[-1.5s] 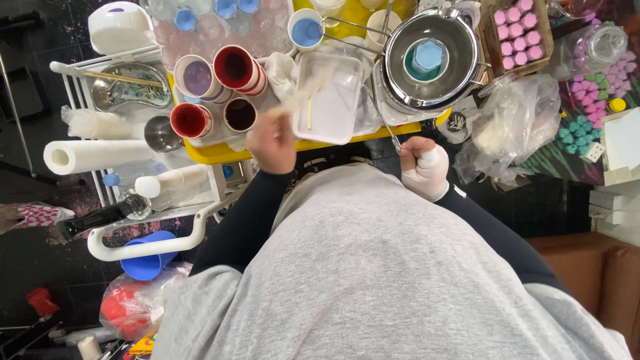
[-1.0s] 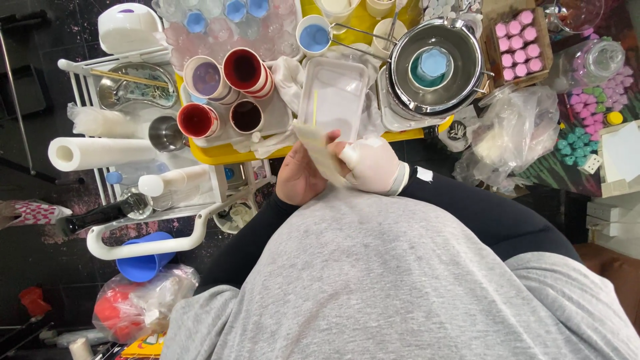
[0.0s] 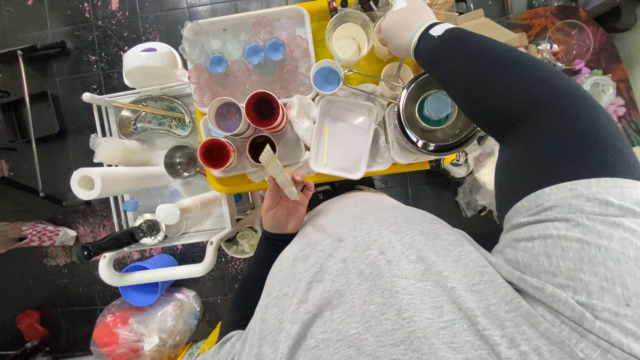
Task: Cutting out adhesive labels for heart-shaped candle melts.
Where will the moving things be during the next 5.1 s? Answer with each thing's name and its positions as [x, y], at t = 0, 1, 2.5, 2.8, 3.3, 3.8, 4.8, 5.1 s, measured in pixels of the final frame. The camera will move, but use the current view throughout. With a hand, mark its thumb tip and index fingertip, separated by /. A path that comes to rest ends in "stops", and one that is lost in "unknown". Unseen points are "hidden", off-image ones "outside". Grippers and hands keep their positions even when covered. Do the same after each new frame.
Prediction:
yellow sheet of round white stickers: [279, 172] [295, 163] [310, 168] [344, 179] [371, 160] [361, 154] [371, 160] [350, 167]
paper cup of small scraps: [386, 34] [392, 21] [360, 122] [388, 128] stops
left hand: [268, 179]/[283, 172] [279, 171]/[293, 154] [286, 169]/[304, 156] [313, 171]/[324, 171] [352, 183]/[353, 167] [355, 171]/[364, 162] [372, 179]/[368, 153] [337, 176]/[334, 160]
right hand: [393, 48]/[397, 36] [395, 41]/[399, 36] [365, 145]/[361, 129] [389, 168]/[368, 164] [385, 174]/[378, 159] [378, 178]/[367, 169] [378, 179]/[368, 164] [409, 161]/[398, 164]

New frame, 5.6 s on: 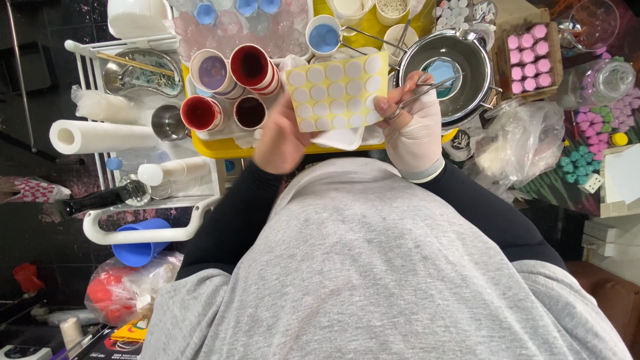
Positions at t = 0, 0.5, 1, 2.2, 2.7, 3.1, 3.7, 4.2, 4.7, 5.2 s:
yellow sheet of round white stickers: [338, 93] [298, 78] [315, 77] [319, 89] [321, 91] [318, 89] [321, 97] [322, 101] [324, 109] [325, 115]
small metal scissors: [415, 98] [378, 132] [371, 145] [367, 146] [367, 146] [367, 142] [369, 140] [369, 138] stops
left hand: [287, 120]/[316, 82] [320, 97]/[337, 92] [336, 99]/[343, 86] [341, 109]/[346, 96] [342, 112]/[344, 95] [342, 112]/[344, 97] [346, 119]/[347, 105] [347, 124]/[348, 111] [350, 131]/[350, 118] [349, 135]/[350, 124]
right hand: [381, 102]/[405, 86] [365, 150]/[372, 143] [360, 177]/[365, 172] [357, 173]/[362, 168] [356, 172]/[364, 170] [356, 167]/[364, 167] [357, 166]/[362, 165] [360, 162]/[363, 164] [358, 160]/[360, 159] [358, 158]/[356, 154]

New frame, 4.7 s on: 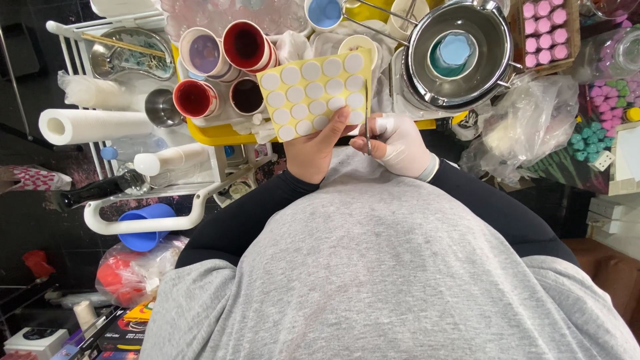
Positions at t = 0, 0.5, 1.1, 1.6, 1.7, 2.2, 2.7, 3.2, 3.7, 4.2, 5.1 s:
yellow sheet of round white stickers: [315, 93] [317, 99] [303, 109] [298, 111] [298, 112] [304, 104] [298, 104] [333, 115] [315, 73] [316, 48] [332, 73]
small metal scissors: [368, 120] [369, 120] [352, 117] [344, 117] [343, 117] [339, 103] [339, 95] [384, 109] [395, 97] [364, 131] [370, 140]
left hand: [343, 116]/[343, 102] [343, 120]/[343, 108] [330, 126]/[330, 114] [324, 128]/[324, 116] [323, 128]/[323, 116] [322, 117]/[321, 109] [315, 116]/[311, 109] [334, 142]/[339, 124] [324, 107]/[311, 81] [329, 89]/[306, 56] [319, 110]/[311, 65]
right hand: [354, 146]/[356, 145] [354, 144]/[352, 139] [343, 138]/[346, 144] [337, 133]/[346, 150] [337, 130]/[347, 150] [337, 108]/[345, 131] [337, 102]/[344, 125] [373, 121]/[374, 116] [375, 118]/[376, 116] [358, 157]/[364, 151] [372, 169]/[384, 163]

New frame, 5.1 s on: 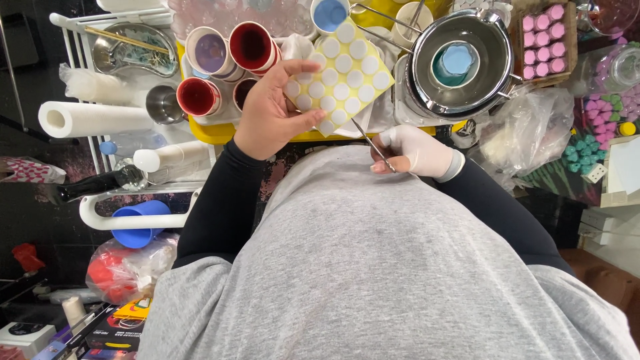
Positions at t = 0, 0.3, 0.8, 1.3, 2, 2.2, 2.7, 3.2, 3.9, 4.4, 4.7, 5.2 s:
yellow sheet of round white stickers: [338, 77] [338, 69] [347, 64] [356, 73] [360, 71] [360, 72] [364, 74] [364, 78] [368, 82] [369, 84] [371, 88] [372, 92]
small metal scissors: [372, 144] [368, 146] [370, 143] [371, 147] [372, 144] [373, 145] [372, 143] [369, 142] [368, 141] [366, 140] [364, 138] [361, 135]
left hand: [324, 112]/[317, 68] [324, 105]/[313, 80] [330, 111]/[325, 59] [337, 128]/[335, 61] [340, 127]/[338, 60] [340, 127]/[339, 61] [342, 128]/[341, 62] [341, 131]/[340, 68] [346, 135]/[346, 73] [348, 139]/[348, 79] [349, 141]/[351, 81] [350, 144]/[354, 85]
right hand: [373, 172]/[384, 167] [367, 171]/[380, 167] [368, 169]/[381, 165] [372, 171]/[392, 164] [378, 168]/[386, 166] [376, 170]/[390, 167] [376, 168]/[392, 169] [373, 169]/[388, 168] [370, 166]/[393, 164] [367, 164]/[388, 161] [372, 159]/[393, 158] [366, 160]/[383, 159]

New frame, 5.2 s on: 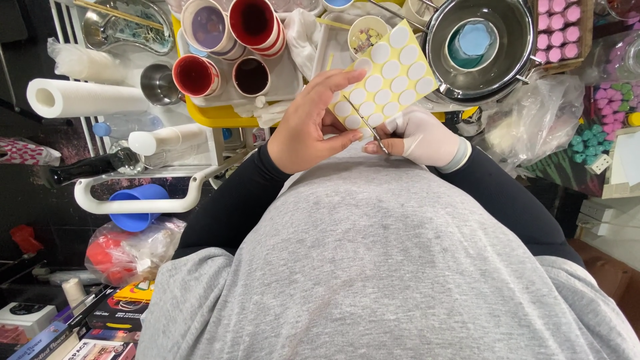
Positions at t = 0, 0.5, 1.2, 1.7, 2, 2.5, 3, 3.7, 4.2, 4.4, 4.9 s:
yellow sheet of round white stickers: [382, 80] [379, 96] [363, 93] [362, 94] [371, 99] [372, 101] [373, 101] [361, 93] [325, 62] [331, 62] [301, 35]
small metal scissors: [367, 125] [366, 134] [362, 138] [361, 140] [361, 141] [362, 141] [360, 142] [366, 143] [396, 111] [388, 102] [378, 122]
narrow strip of round white stickers: hidden hidden hidden hidden hidden hidden hidden hidden [334, 124] [338, 122] [344, 88]
left hand: [356, 134]/[363, 72] [345, 132]/[356, 94] [348, 142]/[361, 101] [343, 147]/[361, 107] [350, 155]/[367, 112] [351, 158]/[370, 112] [351, 160]/[372, 115] [343, 153]/[359, 104] [336, 135]/[332, 85] [345, 129]/[338, 79] [335, 88]/[305, 43]
right hand: [371, 152]/[389, 151] [382, 152]/[373, 140] [382, 156]/[399, 158] [384, 157]/[401, 155] [380, 162]/[368, 150] [383, 157]/[361, 141] [380, 158]/[361, 147] [387, 162]/[389, 154] [382, 133]/[395, 103] [368, 127]/[385, 93] [372, 145]/[379, 150]

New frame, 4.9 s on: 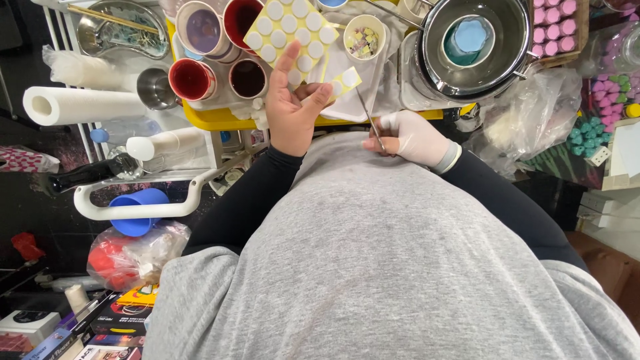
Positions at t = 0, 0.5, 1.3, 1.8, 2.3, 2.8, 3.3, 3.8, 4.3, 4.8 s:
yellow sheet of round white stickers: [291, 35] [295, 40] [292, 45] [295, 48] [298, 47] [296, 47] [301, 47] stops
small metal scissors: [371, 120] [370, 122] [366, 120] [366, 119] [360, 111] [356, 105] [362, 113] stops
narrow strip of round white stickers: [336, 87] [345, 95] [344, 96] [344, 98] [339, 96] [334, 95] [331, 86] [342, 90] stops
left hand: [327, 88]/[295, 43] [339, 93]/[301, 48] [337, 96]/[298, 52] [339, 97]/[301, 54] [335, 93]/[303, 54] [331, 89]/[302, 52] [327, 90]/[306, 52] [338, 93]/[307, 53] [336, 91]/[306, 54] [341, 95]/[309, 51]
right hand: [366, 144]/[373, 148] [363, 146]/[373, 150] [362, 145]/[374, 150] [364, 141]/[389, 149] [356, 125]/[380, 135] [353, 120]/[374, 129] [359, 130]/[361, 137] [361, 132]/[363, 135] [363, 134]/[369, 138] [364, 133]/[370, 138]

